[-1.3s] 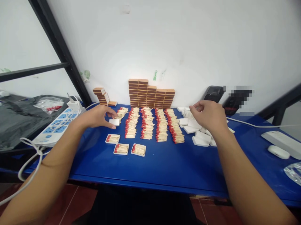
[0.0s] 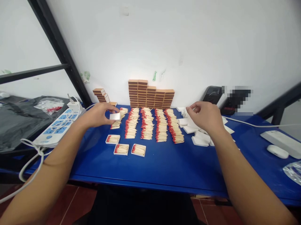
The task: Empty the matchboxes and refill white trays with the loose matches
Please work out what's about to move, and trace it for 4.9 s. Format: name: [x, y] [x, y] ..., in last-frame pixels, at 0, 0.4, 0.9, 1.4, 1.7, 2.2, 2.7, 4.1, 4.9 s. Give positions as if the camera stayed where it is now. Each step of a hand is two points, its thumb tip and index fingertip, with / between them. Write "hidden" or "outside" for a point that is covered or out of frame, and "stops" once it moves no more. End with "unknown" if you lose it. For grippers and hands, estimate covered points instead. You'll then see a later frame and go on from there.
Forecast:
white matchbox tray: [115, 116] [141, 122] [201, 100] hidden hidden hidden hidden hidden hidden
white matchbox tray: [113, 139] [113, 139] [113, 139] [114, 138] [115, 134] [115, 130] [115, 125] [113, 123] [122, 110]
left hand: [117, 121]/[120, 112] [140, 129]/[143, 110] [117, 136]/[118, 127] [108, 143]/[110, 137] [111, 139]/[116, 130] [115, 134]/[118, 134] [119, 125]/[121, 124] [114, 127]/[118, 121] [123, 115]/[123, 102]
right hand: [187, 108]/[189, 111] [146, 133]/[145, 114] [194, 102]/[192, 101] [205, 105]/[208, 106] [206, 104]/[208, 105] [209, 102]/[208, 103] [211, 101]/[209, 103] [207, 104]/[206, 105] [195, 102]/[194, 104]

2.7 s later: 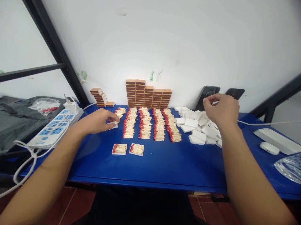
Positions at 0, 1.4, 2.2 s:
white matchbox tray: [113, 125] [111, 123] [119, 110]
left hand: [117, 125]/[119, 124] [112, 127]/[116, 121] [121, 115]/[121, 102]
right hand: [206, 101]/[205, 102] [203, 103]/[202, 104] [191, 102]/[191, 104]

